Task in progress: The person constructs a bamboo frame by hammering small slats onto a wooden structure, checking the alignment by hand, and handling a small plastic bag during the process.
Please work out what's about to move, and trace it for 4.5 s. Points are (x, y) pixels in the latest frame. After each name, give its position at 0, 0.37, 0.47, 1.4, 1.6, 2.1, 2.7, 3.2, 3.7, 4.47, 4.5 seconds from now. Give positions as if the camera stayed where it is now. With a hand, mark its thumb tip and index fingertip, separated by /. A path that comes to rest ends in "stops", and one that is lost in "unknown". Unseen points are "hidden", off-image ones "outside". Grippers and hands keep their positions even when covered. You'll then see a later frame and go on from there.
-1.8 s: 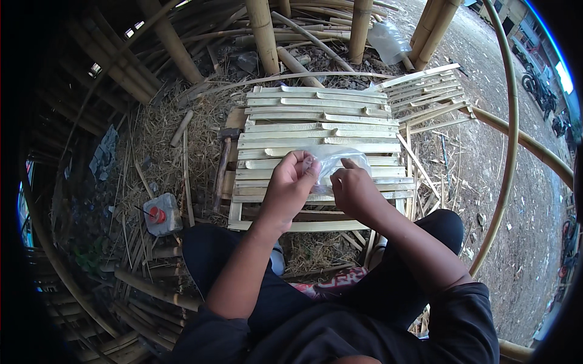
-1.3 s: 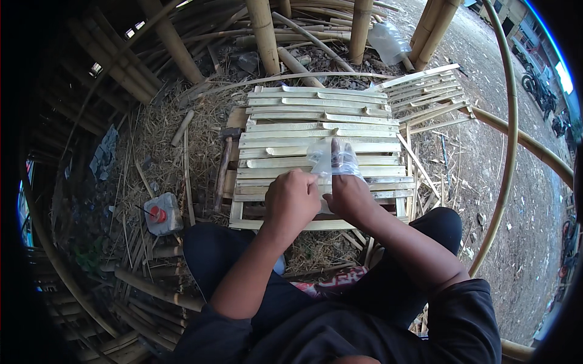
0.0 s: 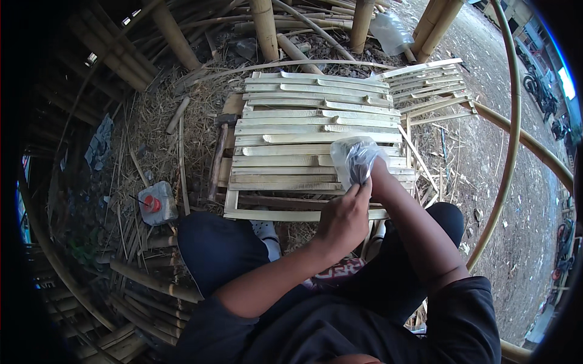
clear plastic bag: (353, 159) (349, 162) (352, 164) (352, 170) (340, 173) (195, 141) (178, 188) (189, 185) (202, 182) stops
left hand: (358, 205)/(365, 174) (356, 207)/(361, 177) (355, 209)/(362, 179) (324, 189)/(340, 152) (316, 186)/(322, 152) (174, 140)/(157, 111) (164, 179)/(154, 169) (195, 186)/(194, 176) (228, 192)/(222, 184) (239, 174)/(231, 176) (238, 174)/(230, 176)
right hand: (345, 166)/(344, 158) (347, 156)/(346, 151) (349, 158)/(350, 153) (350, 182)/(352, 177) (353, 193)/(349, 191) (348, 153)/(345, 159) (325, 171)/(329, 177) (357, 145)/(354, 151) (420, 156)/(422, 160) (409, 176)/(405, 177) (409, 175)/(405, 178)

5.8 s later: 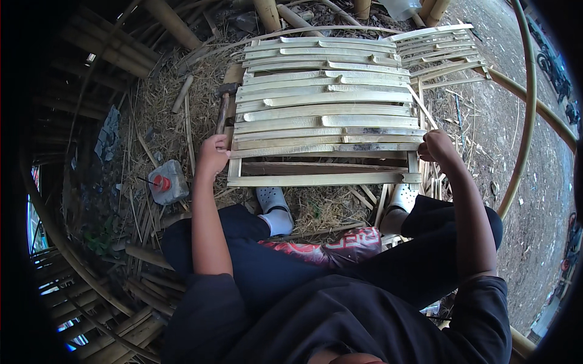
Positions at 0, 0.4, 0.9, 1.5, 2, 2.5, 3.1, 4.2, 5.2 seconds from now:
hammer with wooden handle: (223, 111) (223, 111) (219, 116) (209, 116) (346, 99) (380, 113) (391, 140) (392, 167) hidden
pale bamboo slat: (328, 147) (327, 147) (327, 147) (334, 148) (335, 148) (362, 151) stops
left hand: (226, 153)/(224, 137) (225, 147)/(224, 134) (216, 141)/(209, 142) (190, 123)/(202, 144) (301, 140)/(294, 153) (362, 163)/(351, 169) (367, 183)/(355, 178) (346, 186)/(340, 179) (357, 190)/(362, 162)
right hand: (425, 137)/(420, 143) (427, 136)/(423, 142) (431, 133)/(429, 135) (427, 137)/(429, 136) (422, 147)/(420, 143) (378, 166)/(376, 160) (367, 178)/(379, 165) (344, 171)/(338, 168) unknown

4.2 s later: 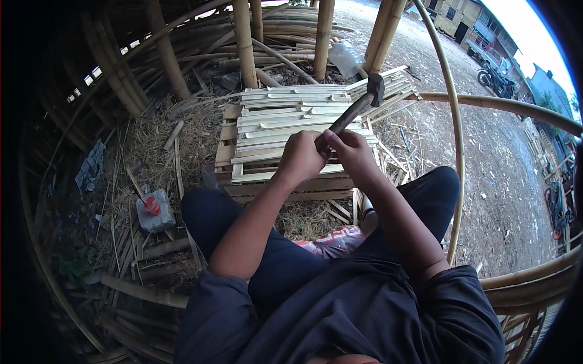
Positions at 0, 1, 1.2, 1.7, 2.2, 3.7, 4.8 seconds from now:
hammer with wooden handle: (351, 114) (456, 86) (446, 89) (418, 134) (419, 112) (408, 135) (381, 156)
pale bamboo slat: (271, 157) (271, 157) (271, 157) (271, 157) (271, 157) (271, 157) (320, 143)
small metal nail: hidden hidden (337, 158) (346, 162) (343, 151) (361, 145) hidden
left hand: (328, 152)/(323, 151) (334, 163)/(334, 144) (338, 163)/(343, 154) (348, 164)/(347, 160) (345, 152)/(342, 150) (360, 146)/(360, 143) (361, 151)/(361, 146)
right hand: (326, 133)/(321, 141) (459, 94)/(440, 85) (442, 104)/(441, 111) (415, 145)/(419, 156) (415, 137)/(419, 156) (404, 154)/(414, 169) (386, 164)/(393, 189)

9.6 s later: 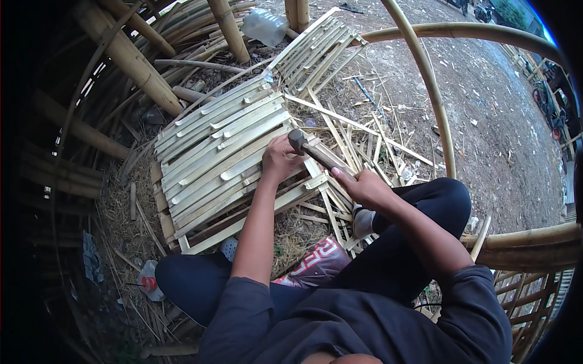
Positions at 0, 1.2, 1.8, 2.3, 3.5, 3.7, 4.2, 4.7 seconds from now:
hammer with wooden handle: (322, 158) (328, 149) (323, 151) (332, 146) (333, 152) stops
right hand: (333, 169)/(357, 198) (339, 162)/(362, 187) (337, 163)/(361, 187) (341, 159)/(361, 186) (343, 161)/(357, 192) (343, 164)/(358, 193) stops

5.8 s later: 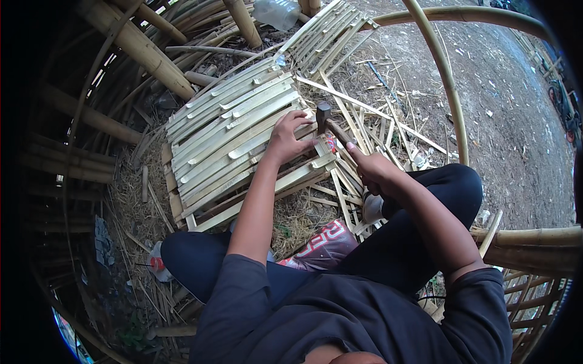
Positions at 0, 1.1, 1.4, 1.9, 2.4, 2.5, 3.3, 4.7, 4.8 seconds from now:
hammer with wooden handle: (340, 134) (337, 129) (350, 112) (340, 123) (334, 131) (334, 135) (341, 125) stops
left hand: (318, 141)/(310, 125) (302, 153)/(305, 131) (299, 154)/(301, 125) (300, 150)/(304, 124) (301, 150)/(305, 124) (300, 150)/(305, 125) (312, 155)/(321, 141) (311, 128)/(311, 126) (305, 123)/(304, 120)
right hand: (348, 142)/(364, 173) (350, 143)/(365, 176) (360, 127)/(378, 157) (353, 140)/(371, 166) (348, 146)/(369, 171) (347, 150)/(367, 180) (353, 140)/(367, 174) stops

